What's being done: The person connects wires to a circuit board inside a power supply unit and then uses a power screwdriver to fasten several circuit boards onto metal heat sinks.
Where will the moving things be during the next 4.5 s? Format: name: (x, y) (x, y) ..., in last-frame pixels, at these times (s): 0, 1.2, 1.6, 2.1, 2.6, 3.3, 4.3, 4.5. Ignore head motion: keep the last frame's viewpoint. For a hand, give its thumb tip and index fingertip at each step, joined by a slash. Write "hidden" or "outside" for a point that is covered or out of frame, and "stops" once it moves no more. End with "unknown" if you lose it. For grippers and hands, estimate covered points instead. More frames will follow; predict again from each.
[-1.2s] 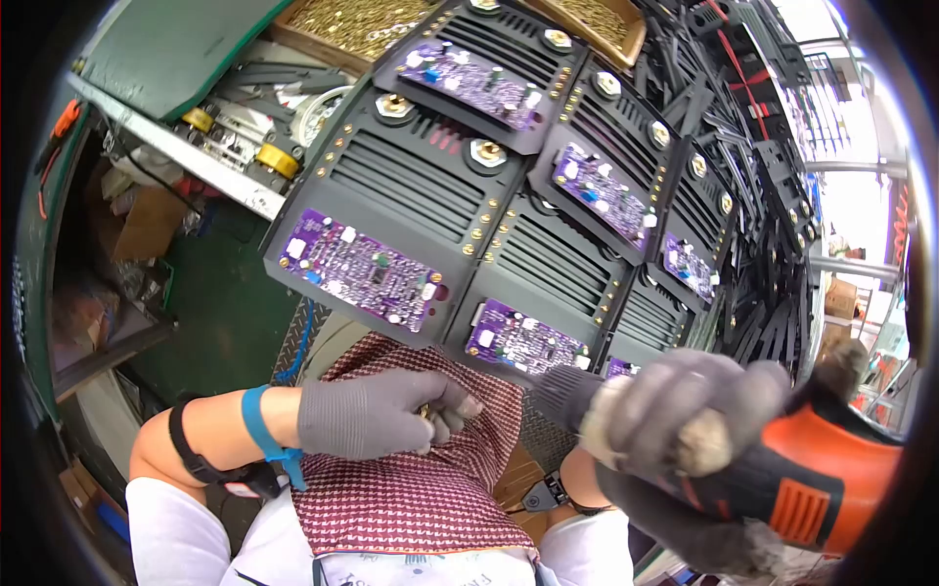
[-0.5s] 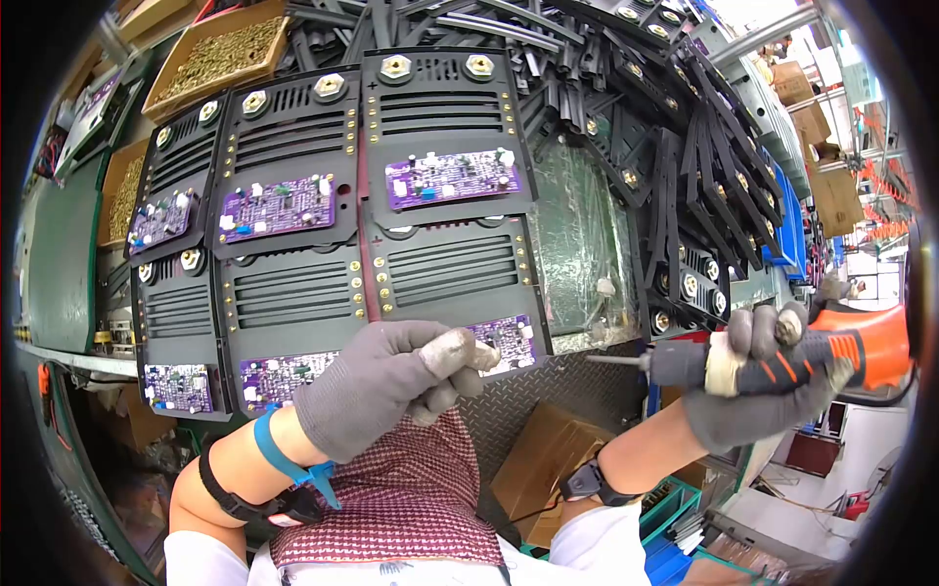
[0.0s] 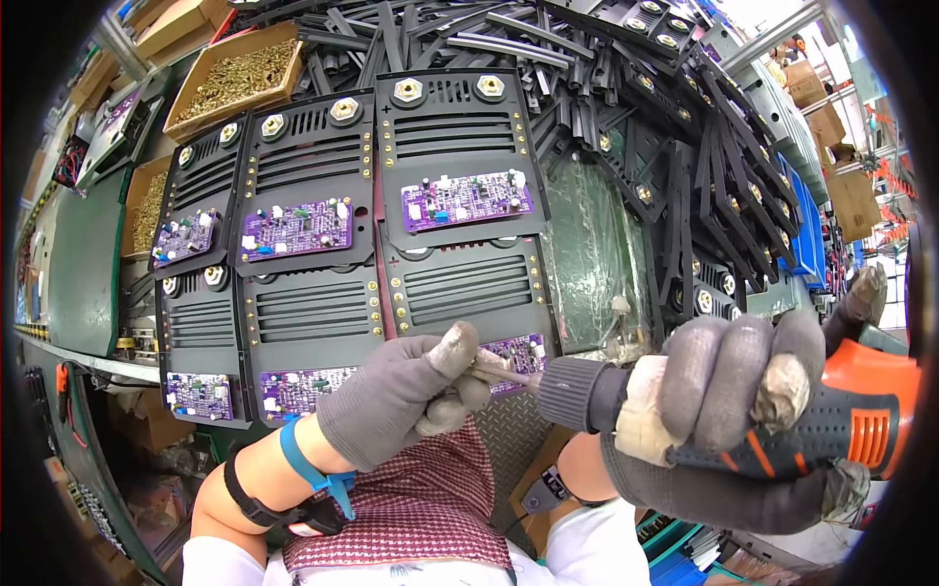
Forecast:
orange and black power screwdriver: (763, 418) (699, 352) (690, 354) (680, 436) (655, 484) (602, 526) (629, 527) (636, 528)
small brass screws: (472, 365) hidden hidden hidden (375, 381) (393, 377) (386, 384) (384, 385)
left hand: (463, 322)/(501, 373) (479, 402)/(472, 339) (482, 403)/(475, 337) (382, 360)/(408, 346) (352, 339)/(387, 398) (369, 342)/(416, 391) (362, 342)/(401, 393) (362, 343)/(399, 393)
right hand: (807, 468)/(782, 404) (730, 392)/(695, 315) (664, 388)/(672, 319) (640, 445)/(691, 409) (680, 532)/(709, 455) (676, 571)/(626, 505) outside/(661, 475) outside/(687, 446)

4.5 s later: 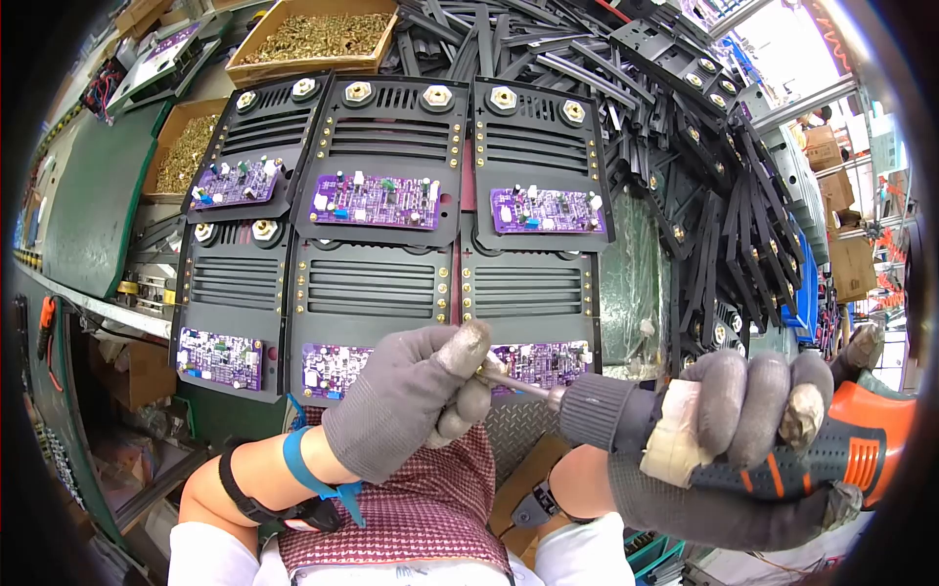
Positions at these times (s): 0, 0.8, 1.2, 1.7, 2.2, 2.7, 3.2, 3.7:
orange and black power screwdriver: (756, 442) (702, 458) (640, 452) (624, 450) (689, 422) (820, 224) (796, 171) (788, 170)
small brass screws: (486, 366) hidden hidden hidden hidden hidden (548, 200) (569, 182)
left hand: (479, 321)/(490, 377) (483, 408)/(486, 369) (475, 395)/(487, 368) (480, 390)/(485, 377) (491, 383)/(496, 352) (521, 222)/(539, 219) (543, 164)/(552, 235) (569, 145)/(580, 199)
right hand: (784, 488)/(783, 381) (723, 500)/(740, 354) (660, 483)/(685, 321) (647, 483)/(688, 301) (724, 499)/(759, 279) (883, 291)/(821, 191) (877, 215)/(799, 133) (855, 203)/(790, 140)

